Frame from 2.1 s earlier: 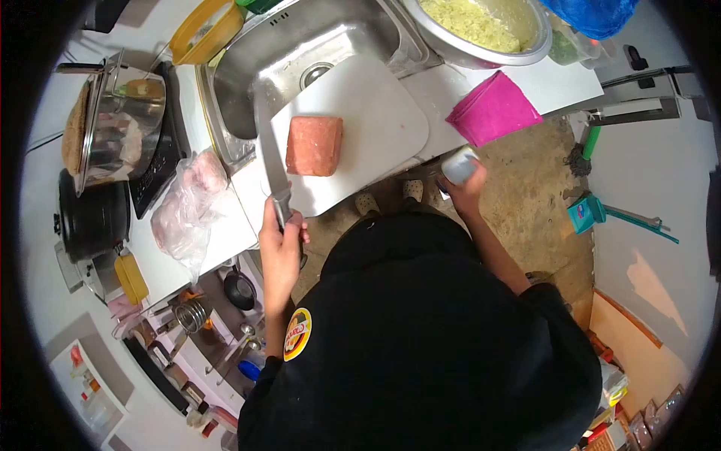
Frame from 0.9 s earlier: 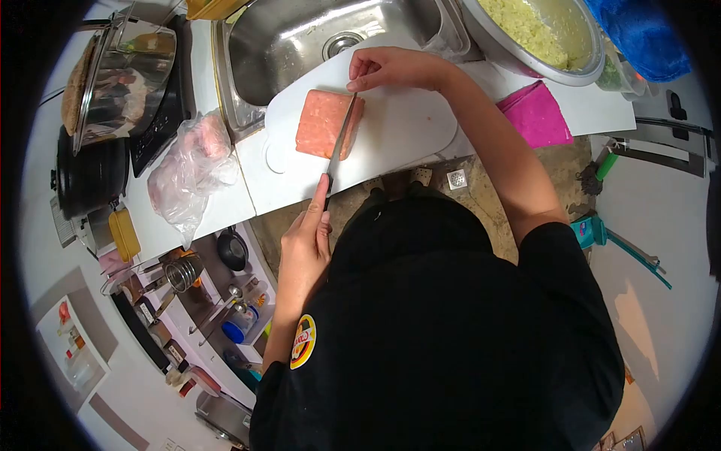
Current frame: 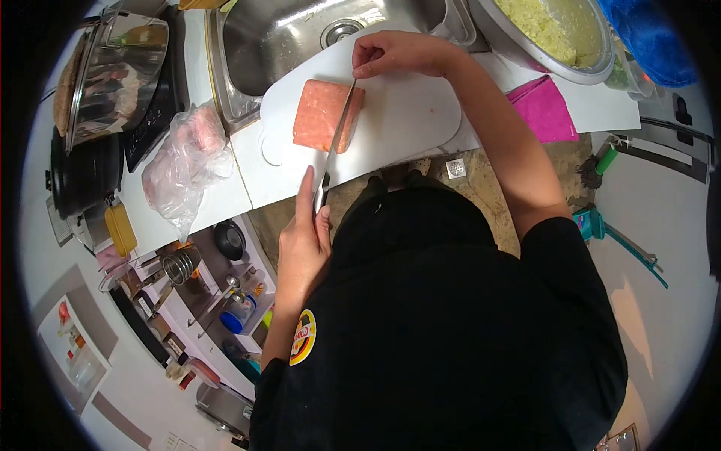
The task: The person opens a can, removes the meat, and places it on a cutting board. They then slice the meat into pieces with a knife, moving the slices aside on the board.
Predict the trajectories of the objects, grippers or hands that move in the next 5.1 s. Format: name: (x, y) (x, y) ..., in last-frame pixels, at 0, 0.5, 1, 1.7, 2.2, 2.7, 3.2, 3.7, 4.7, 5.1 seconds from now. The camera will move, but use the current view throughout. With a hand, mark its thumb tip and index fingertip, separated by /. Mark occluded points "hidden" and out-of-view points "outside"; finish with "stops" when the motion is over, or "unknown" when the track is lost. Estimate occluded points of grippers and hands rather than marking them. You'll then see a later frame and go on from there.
kitchen knife: (330, 156) (333, 154) (332, 153) (335, 153) (337, 155) (340, 153) (339, 152) (337, 158) (335, 155) (332, 174)
luncheon meat slice: hidden hidden hidden hidden (353, 121) (353, 121) (353, 121) (350, 127) (352, 128) (366, 127)
left hand: (324, 208)/(316, 175) (325, 204)/(315, 198) (327, 205)/(314, 200) (332, 200)/(317, 197) (337, 197)/(322, 195) (338, 189)/(325, 188) (338, 186)/(325, 187) (334, 200)/(332, 167) (332, 198)/(330, 164) (327, 225)/(324, 194)
right hand: (353, 80)/(361, 75) (354, 80)/(361, 74) (353, 82)/(359, 75) (359, 82)/(372, 74) (364, 83)/(375, 73) (367, 82)/(371, 70) (377, 78)/(380, 63) (362, 132)/(350, 124) (363, 132)/(352, 122) (388, 136)/(376, 127)

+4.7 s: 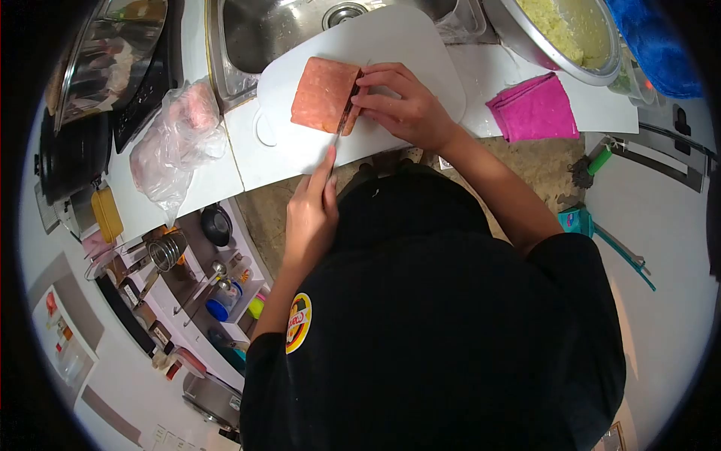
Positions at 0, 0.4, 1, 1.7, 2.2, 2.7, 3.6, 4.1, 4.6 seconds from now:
kitchen knife: (337, 136) (332, 156) (334, 152) (295, 177) (290, 159) (276, 157) (310, 152) (325, 145) (323, 141)
luncheon meat slice: (355, 109) (370, 109) (375, 108) (379, 115) (375, 109) (338, 99) (337, 102) (406, 100) (391, 96)
left hand: (331, 181)/(331, 145) (323, 209)/(322, 176) (327, 200)/(325, 167) (296, 230)/(283, 201) (290, 214)/(278, 186) (283, 213)/(265, 183) (309, 206)/(296, 176) (318, 200)/(308, 165) (316, 201)/(308, 165)
right hand: (368, 114)/(357, 102) (393, 119)/(382, 109) (395, 124)/(376, 76) (388, 126)/(367, 96) (386, 108)/(373, 101) (343, 95)/(329, 88) (355, 88)/(337, 90) (416, 92)/(404, 87) (385, 82)/(376, 66)

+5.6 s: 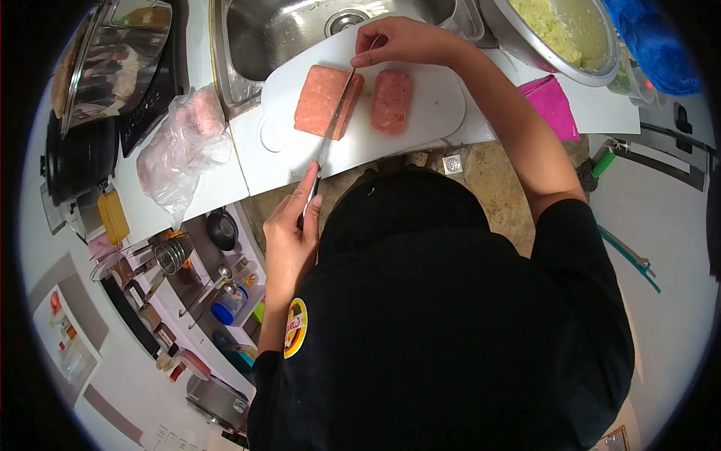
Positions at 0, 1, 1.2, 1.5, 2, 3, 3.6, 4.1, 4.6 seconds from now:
left hand: (317, 199)/(311, 165) (316, 199)/(313, 164) (315, 201)/(313, 164) (317, 199)/(316, 162) (324, 195)/(320, 159) (325, 188)/(326, 152) (322, 179)/(323, 144) stops
right hand: (353, 69)/(365, 60) (359, 70)/(367, 58) (356, 70)/(365, 59) (359, 70)/(367, 59) (362, 69)/(373, 61) (365, 69)/(375, 59) (362, 65)/(370, 56) (364, 62)/(369, 53) (360, 106)/(343, 96)

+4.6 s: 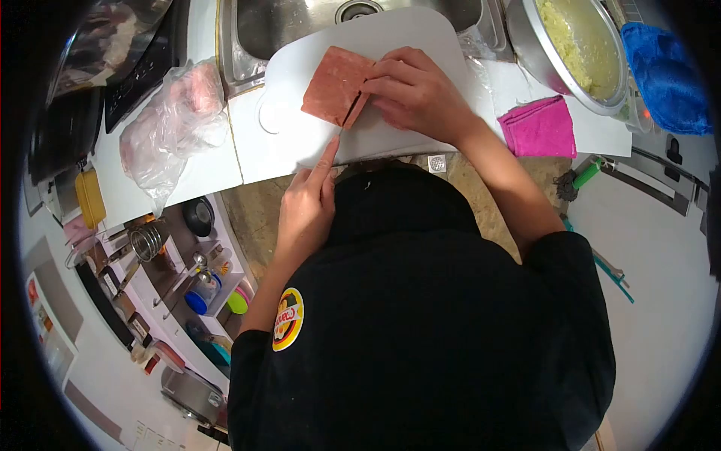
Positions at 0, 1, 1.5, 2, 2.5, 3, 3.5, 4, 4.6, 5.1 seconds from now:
kitchen knife: (341, 129) (340, 133) (332, 151) (324, 164) (323, 168) (328, 128) (331, 122) stops
luncheon meat slice: (359, 103) (360, 106) (365, 104) (373, 103) (401, 96) (407, 95) stops
left hand: (331, 174)/(335, 135) (330, 176)/(333, 139) (320, 200)/(323, 163) (309, 217)/(311, 182) (309, 217)/(311, 183) (313, 184)/(310, 145) (315, 176)/(315, 138) stops
right hand: (382, 101)/(368, 89) (388, 105)/(370, 92) (389, 106)/(378, 95) (399, 116)/(386, 101) (429, 96)/(415, 93) (399, 55)/(393, 39) (367, 50)/(368, 46) (372, 47)/(371, 42) (377, 48)/(376, 43) (376, 48)/(378, 43)

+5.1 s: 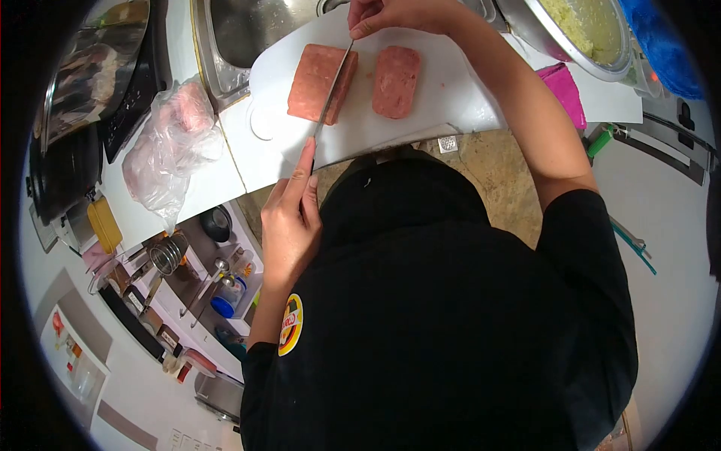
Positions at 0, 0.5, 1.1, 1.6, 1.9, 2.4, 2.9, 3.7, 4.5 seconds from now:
kitchen knife: (320, 123) (323, 124) (326, 123) (326, 122) (324, 125) (323, 127) (324, 129) (320, 136) (322, 138)
luncheon meat slice: hidden hidden (344, 89) (344, 89) (341, 93) (340, 89) (341, 94) (342, 104) (347, 110)
left hand: (310, 179)/(305, 139) (315, 176)/(313, 137) (320, 173)/(319, 134) (320, 168)/(320, 133) (321, 169)/(319, 131) (319, 170)/(319, 133) (320, 170)/(319, 134) (317, 178)/(314, 141) (320, 182)/(314, 143)
right hand: (355, 38)/(357, 32) (357, 42)/(367, 33) (360, 43)/(369, 32) (361, 44)/(368, 33) (363, 95)/(340, 82) (357, 98)/(338, 92) (356, 100)/(340, 95) (361, 103)/(344, 103) (368, 110)/(347, 109)

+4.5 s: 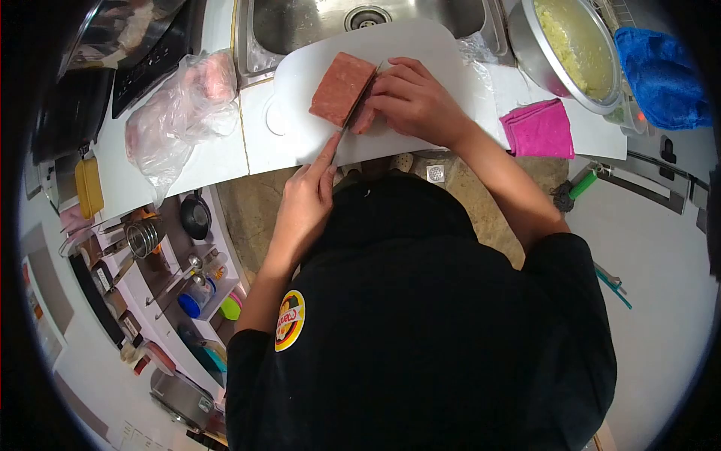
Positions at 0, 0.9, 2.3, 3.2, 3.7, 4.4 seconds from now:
luncheon meat slice: (367, 110) (368, 112) (411, 104) stops
left hand: (332, 170)/(335, 132) (336, 170)/(339, 128) (321, 173)/(323, 132) stops
right hand: (389, 111)/(373, 105) (394, 120)/(378, 109) (367, 54)/(365, 49) (376, 52)/(375, 51) (379, 54)/(382, 51) (380, 58)/(390, 53)

